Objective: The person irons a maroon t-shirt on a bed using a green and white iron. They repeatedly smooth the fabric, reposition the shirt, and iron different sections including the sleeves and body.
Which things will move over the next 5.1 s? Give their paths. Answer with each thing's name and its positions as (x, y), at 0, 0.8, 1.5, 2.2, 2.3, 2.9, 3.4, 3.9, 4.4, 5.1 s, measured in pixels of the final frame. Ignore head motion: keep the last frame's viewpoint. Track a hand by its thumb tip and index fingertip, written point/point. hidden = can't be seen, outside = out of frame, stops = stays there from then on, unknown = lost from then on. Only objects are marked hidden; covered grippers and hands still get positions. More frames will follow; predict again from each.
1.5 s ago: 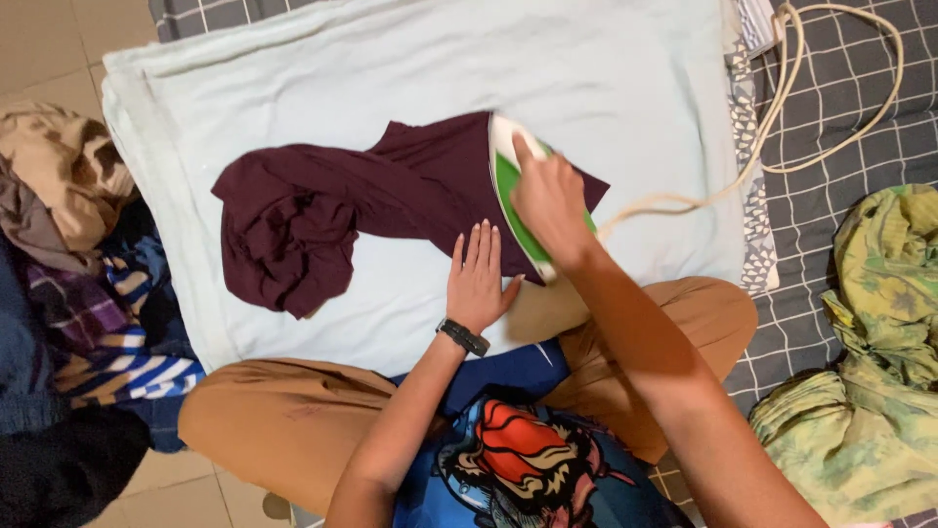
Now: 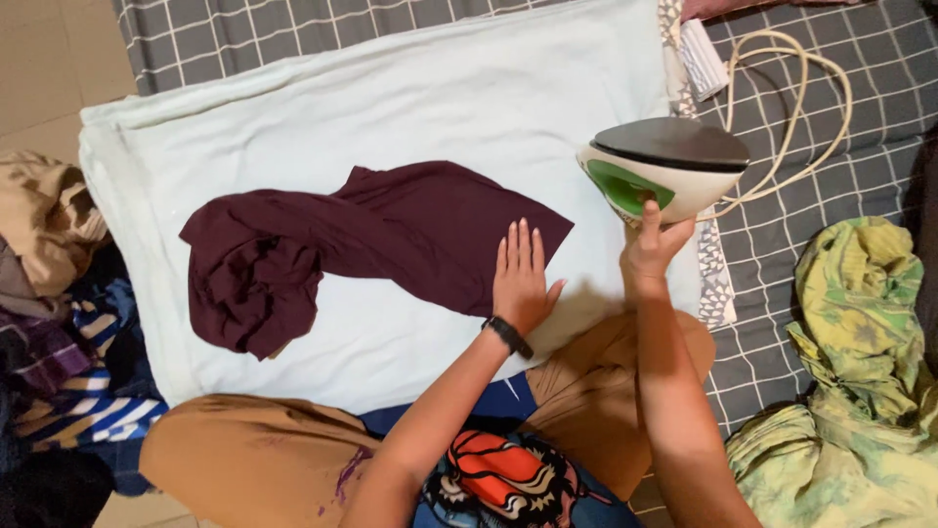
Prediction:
maroon t-shirt: (366, 239) (366, 239) (393, 236) (489, 251) (447, 278) (423, 280) (401, 210) (397, 166) (382, 163) (409, 170)
green and white iron: (660, 170) (664, 136) stops
left hand: (563, 279)/(534, 232) (416, 258)/(424, 208) (406, 227)/(394, 225) (262, 258)/(279, 233) (244, 324)/(247, 300) (281, 228)/(266, 254) (168, 176)/(174, 154) (220, 153)/(161, 141) (185, 303)/(179, 315) (243, 314)/(212, 328)
right hand: (652, 206)/(679, 183) (455, 186)/(464, 139) (612, 193)/(588, 194) (816, 252)/(769, 211) (733, 253)/(707, 239) (464, 149)/(475, 121) (547, 5)/outside (541, 43)/(580, 5) (612, 227)/(624, 233) (638, 264)/(656, 244)

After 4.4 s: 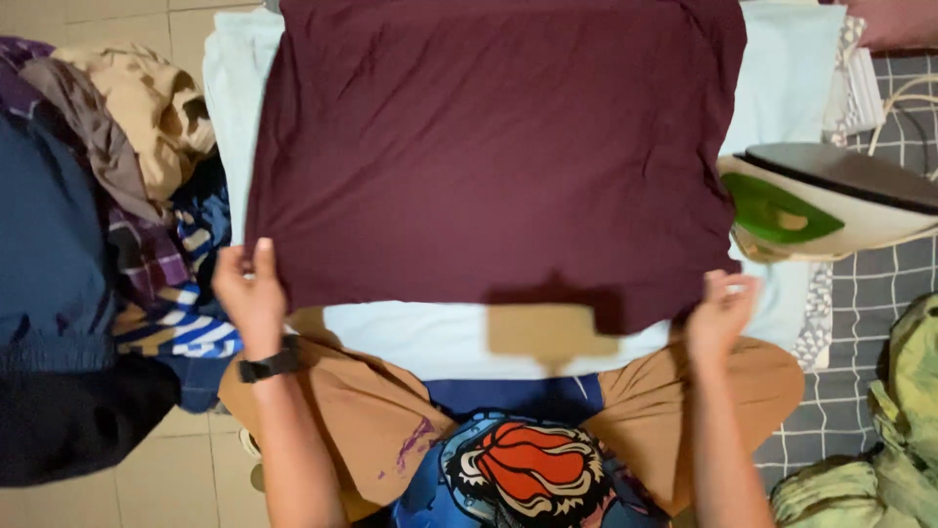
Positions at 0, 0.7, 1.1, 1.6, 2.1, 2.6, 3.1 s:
maroon t-shirt: (498, 147) (522, 159) (502, 172) (513, 168) (528, 153) stops
green and white iron: (828, 201) (828, 201) (828, 201) (828, 201) (845, 185) (566, 262) (398, 274)
left hand: (265, 241)/(256, 250) (315, 264)/(281, 268) (297, 303)/(260, 264) (305, 321)/(296, 309) (336, 236)/(301, 241) (329, 290)/(313, 244) (324, 299)/(303, 271)
right hand: (714, 275)/(724, 285) (730, 322)/(757, 306) (722, 306)/(724, 293) (733, 319)/(741, 305) (818, 217)/(863, 190) (592, 255)/(569, 212) (408, 285)/(377, 264)

